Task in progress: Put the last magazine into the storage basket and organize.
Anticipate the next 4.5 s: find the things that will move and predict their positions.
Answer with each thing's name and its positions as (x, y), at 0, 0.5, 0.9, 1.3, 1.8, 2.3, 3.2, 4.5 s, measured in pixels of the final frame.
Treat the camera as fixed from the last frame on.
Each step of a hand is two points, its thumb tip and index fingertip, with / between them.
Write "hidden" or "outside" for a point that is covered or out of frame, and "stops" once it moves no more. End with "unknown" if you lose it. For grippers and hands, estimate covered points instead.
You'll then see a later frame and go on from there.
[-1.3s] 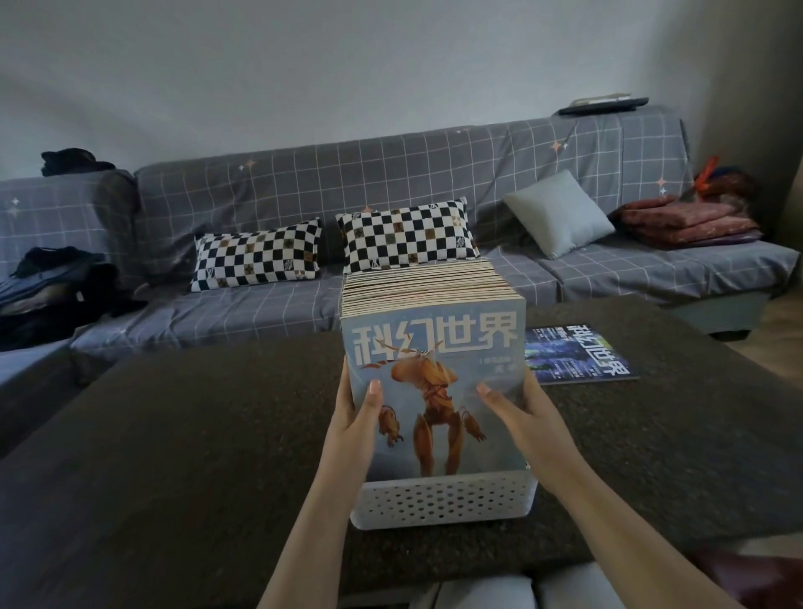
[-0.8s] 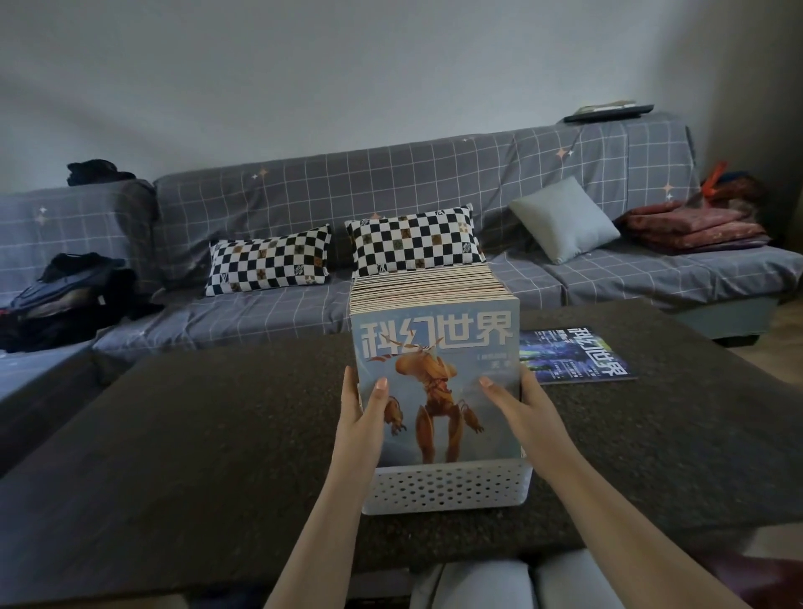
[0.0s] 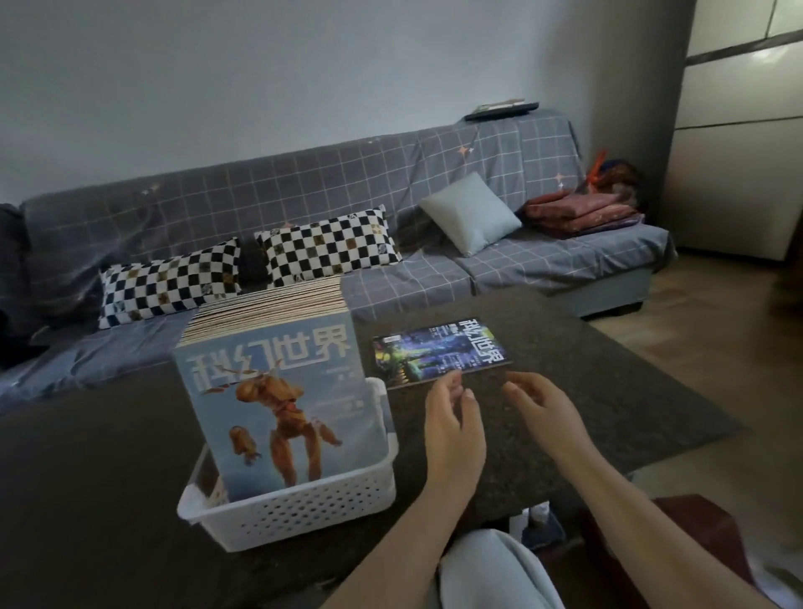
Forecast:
dark blue-purple magazine: (440, 352) (440, 352) (447, 344) (501, 366) (575, 444) (538, 428) (259, 350) (273, 414)
left hand: (469, 387)/(460, 364) (449, 357)/(418, 343) (451, 359)/(418, 346) (477, 366)/(469, 361) (519, 399)/(492, 384) (488, 381)/(482, 383) (202, 343)/(209, 357) (219, 428)/(209, 437)
right hand: (504, 383)/(502, 373) (499, 352)/(515, 345) (493, 350)/(508, 354) (564, 365)/(567, 364) (671, 407)/(664, 403) (632, 337)/(636, 334) (357, 287)/(358, 278) (354, 374)/(354, 370)

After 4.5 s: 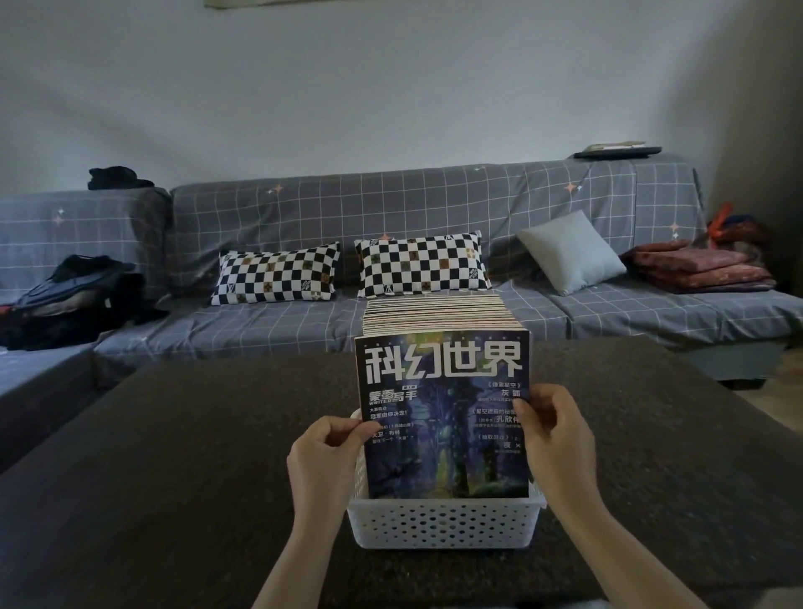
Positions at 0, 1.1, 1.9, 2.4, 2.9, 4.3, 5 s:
dark blue-purple magazine: (445, 424) (447, 418) (446, 415) (445, 419) (444, 417) (442, 416) (497, 400)
white perforated storage basket: (445, 520) (445, 520) (445, 520) (445, 520) (445, 520) (441, 511) (492, 499)
stack of magazines with light blue robot cover: (439, 318) (442, 318) (443, 325) (442, 322) (442, 320) (438, 318) (492, 308)
left hand: (371, 425)/(363, 432) (400, 367)/(376, 338) (393, 350)/(358, 297) (391, 364)/(377, 338) (394, 379)/(380, 364) (391, 463)/(367, 442) (444, 442)/(420, 427)
right hand: (513, 400)/(518, 396) (488, 367)/(474, 335) (495, 369)/(499, 300) (499, 350)/(494, 316) (496, 362)/(487, 342) (494, 445)/(511, 434) (548, 425)/(565, 417)

